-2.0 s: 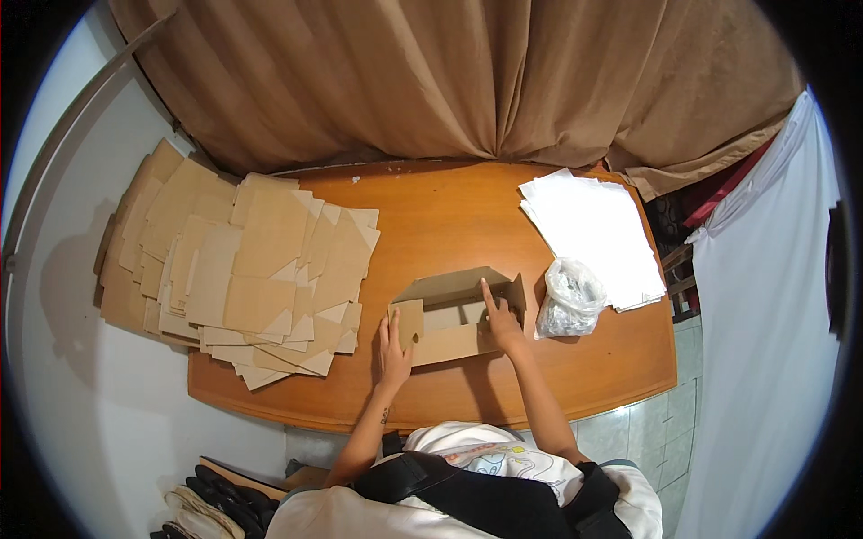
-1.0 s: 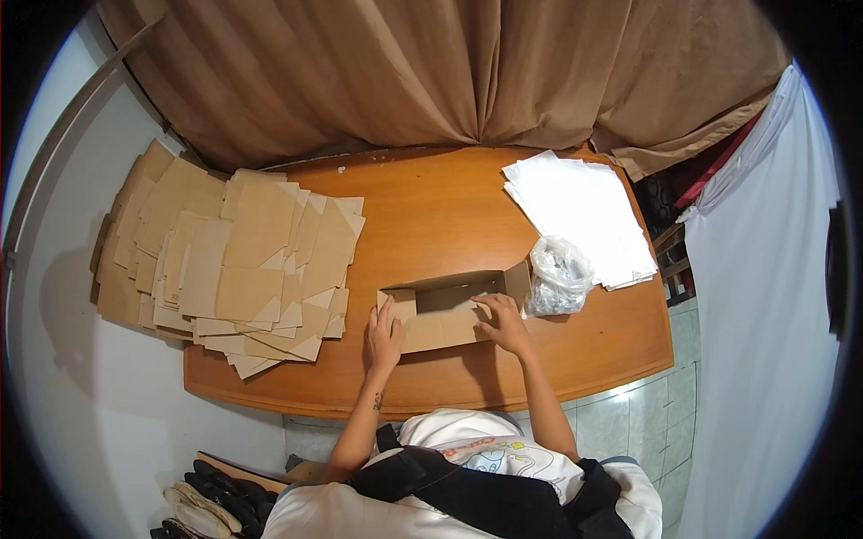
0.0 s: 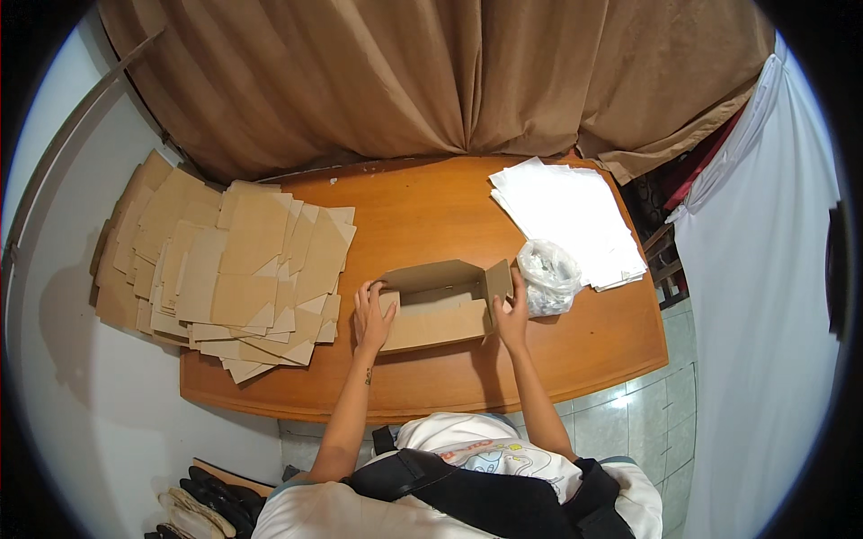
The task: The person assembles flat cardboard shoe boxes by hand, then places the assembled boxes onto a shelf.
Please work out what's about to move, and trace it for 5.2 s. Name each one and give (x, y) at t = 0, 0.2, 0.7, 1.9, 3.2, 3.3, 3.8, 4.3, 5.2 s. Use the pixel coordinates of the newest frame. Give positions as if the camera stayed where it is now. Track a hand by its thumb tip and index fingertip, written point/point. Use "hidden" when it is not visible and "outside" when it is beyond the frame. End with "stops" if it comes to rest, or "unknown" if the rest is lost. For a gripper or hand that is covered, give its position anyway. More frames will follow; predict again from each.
brown cardboard shoe box: (436, 307) (429, 303) (429, 300) (430, 317) (440, 286) (440, 287) (444, 292) (448, 294) (455, 293)
left hand: (395, 302)/(384, 284) (396, 302)/(383, 276) (396, 303)/(385, 273) (399, 314)/(375, 288) (392, 327)/(378, 312) (392, 311)/(372, 292) (378, 321)/(381, 283) (385, 316)/(392, 281) (392, 326)/(390, 291)
right hand: (501, 296)/(519, 274) (473, 315)/(469, 294) (466, 321)/(461, 307) (462, 308)/(473, 273) (511, 318)/(516, 308) (505, 302)/(511, 289) (474, 322)/(464, 301) (482, 318)/(475, 300) (567, 255)/(584, 253)

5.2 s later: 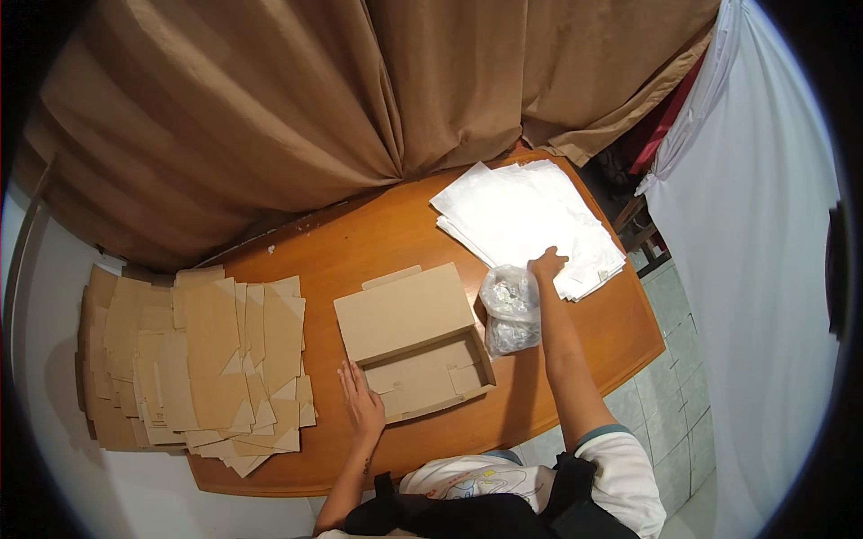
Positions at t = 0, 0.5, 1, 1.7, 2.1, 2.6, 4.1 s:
white tissue paper sheet: (519, 222) (506, 222) (496, 215) (419, 326) (426, 349) (424, 348) (425, 363)
left hand: (364, 394)/(351, 362) (371, 388)/(354, 360) (383, 383)/(384, 366) (334, 357)/(353, 342) (376, 361)/(353, 344) (422, 347)/(409, 317) (408, 375)/(412, 354)
right hand: (531, 260)/(549, 252) (525, 260)/(539, 255) (539, 235)/(539, 231) (449, 405)/(444, 379) (454, 422)/(445, 404) (427, 345)/(415, 317) (443, 377)/(426, 357)

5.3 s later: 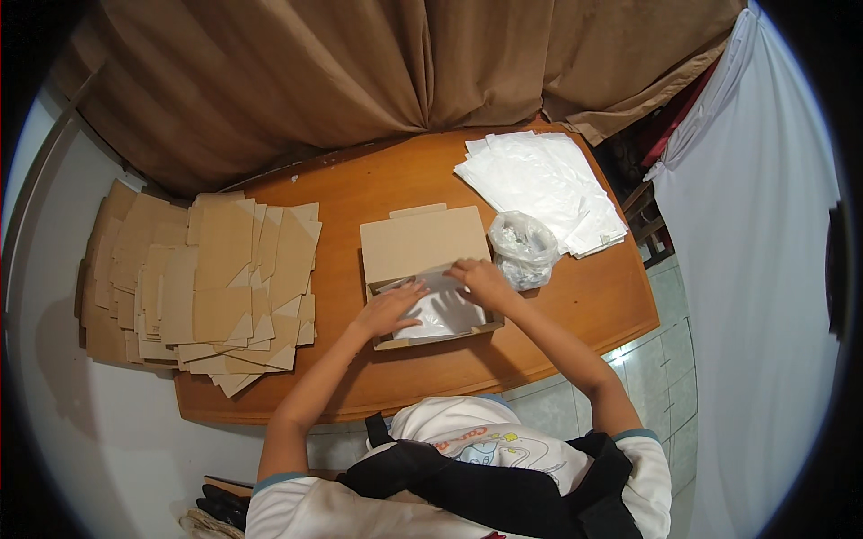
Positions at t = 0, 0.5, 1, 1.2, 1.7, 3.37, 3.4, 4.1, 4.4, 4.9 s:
brown cardboard shoe box: (430, 280) (430, 280) (432, 282) (428, 285) (428, 284) (428, 292) (428, 293) (428, 296) (417, 297) (393, 313)
small silica gel packet: hidden hidden hidden (512, 234) (478, 276) hidden hidden hidden hidden hidden
left hand: (418, 323)/(424, 287) (383, 271)/(378, 243) (383, 264)/(360, 245) (382, 265)/(362, 255) (379, 266)/(365, 260) (406, 326)/(374, 295) (407, 328)/(374, 295) (406, 338)/(395, 319) (385, 330)/(375, 315) (429, 373)/(397, 351)
right hand: (458, 301)/(443, 276) (467, 255)/(464, 240) (499, 233)/(503, 221) (512, 236)/(512, 230) (487, 270)/(483, 262) (466, 312)/(495, 272) (467, 312)/(495, 271) (469, 323)/(472, 300) (466, 335)/(464, 315) (464, 292)/(464, 269)

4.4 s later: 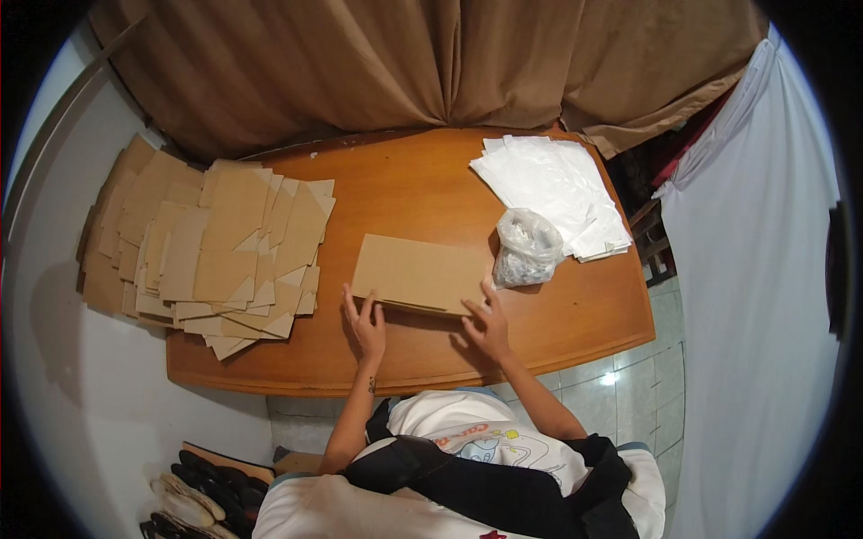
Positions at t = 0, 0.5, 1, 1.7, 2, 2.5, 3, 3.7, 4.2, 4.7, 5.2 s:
brown cardboard shoe box: (422, 276) (395, 287) (387, 286) (49, 403) hidden hidden hidden hidden hidden hidden hidden
left hand: (385, 309)/(377, 293) (424, 357)/(395, 330) (423, 342)/(384, 325) (167, 519)/(116, 520) unknown
right hand: (465, 322)/(465, 302) (467, 280)/(469, 258) (436, 287)/(429, 286) (131, 464)/(77, 396) unknown

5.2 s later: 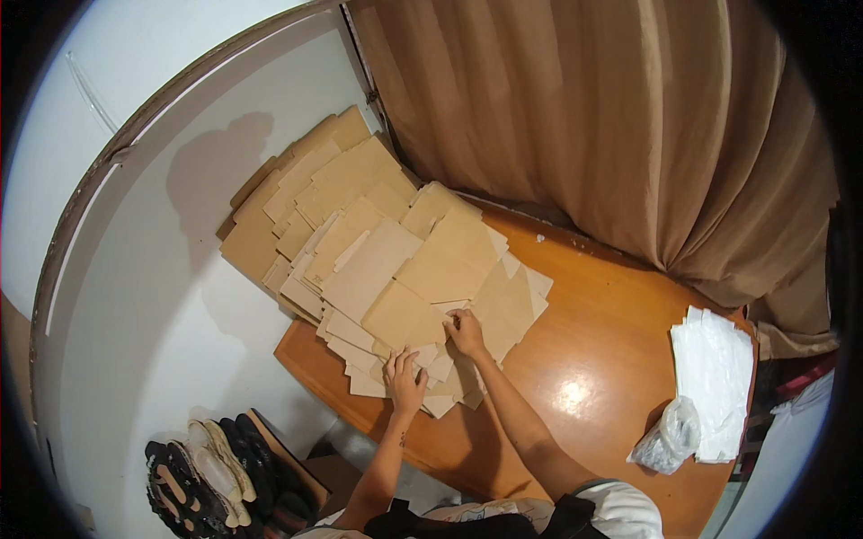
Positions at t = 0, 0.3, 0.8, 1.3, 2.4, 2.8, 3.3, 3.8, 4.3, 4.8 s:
brown cardboard shoe box: (421, 280) (440, 310) (491, 429) (559, 469) (584, 455) (573, 442) (570, 436) (588, 442) (586, 441) (581, 437)
left hand: (423, 371)/(415, 351) (427, 386)/(410, 358) (456, 445)/(431, 422) (498, 462)/(498, 455) (504, 450)/(497, 454) (502, 444)/(505, 446) (497, 440)/(499, 439) (535, 454)/(520, 431) (523, 460)/(528, 436) (533, 458)/(535, 435)
right hand: (445, 322)/(450, 313) (456, 359)/(454, 357) (494, 470)/(487, 461) (599, 473)/(628, 441) (613, 486)/(622, 457) (596, 456)/(614, 420) (600, 440)/(616, 412) (602, 435)/(610, 412) (597, 430)/(605, 397) (590, 425)/(592, 421)

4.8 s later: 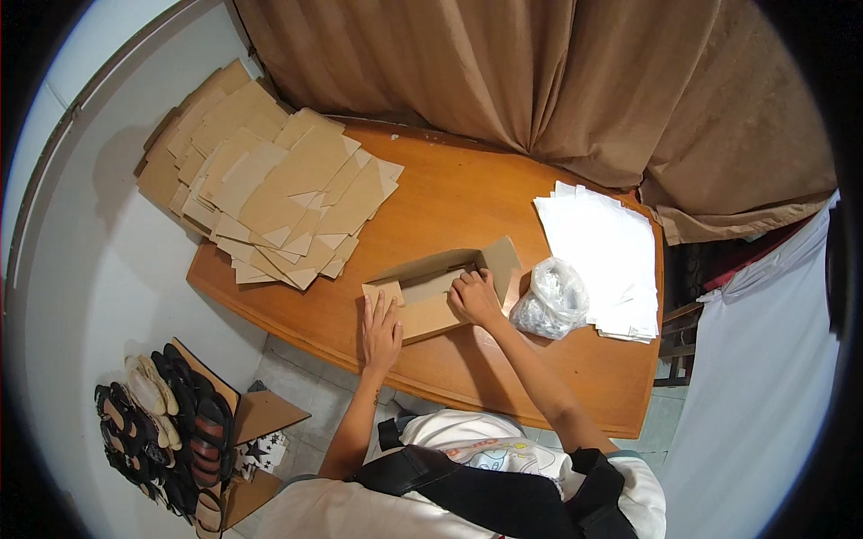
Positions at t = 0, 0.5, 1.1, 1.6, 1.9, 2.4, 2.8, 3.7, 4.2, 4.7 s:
brown cardboard shoe box: (434, 292) (437, 295) (436, 290) (434, 289) (433, 291) (430, 302) (428, 301) (442, 270) (443, 273) (456, 278)
left hand: (398, 324)/(394, 300) (403, 325)/(402, 301) (404, 294)/(392, 263) (403, 293)/(390, 262) (396, 291)/(378, 264) (392, 304)/(382, 292) (392, 300)/(363, 279) (389, 316)/(375, 303) (387, 304)/(371, 280) (411, 298)/(395, 269)
right hand: (453, 289)/(457, 287) (454, 296)/(457, 293) (486, 292)/(501, 256) (467, 304)/(464, 290) (475, 288)/(471, 281) (463, 289)/(481, 252) (462, 289)/(488, 251) (503, 300)/(508, 289) (511, 299)/(515, 280) (538, 295)/(545, 275)

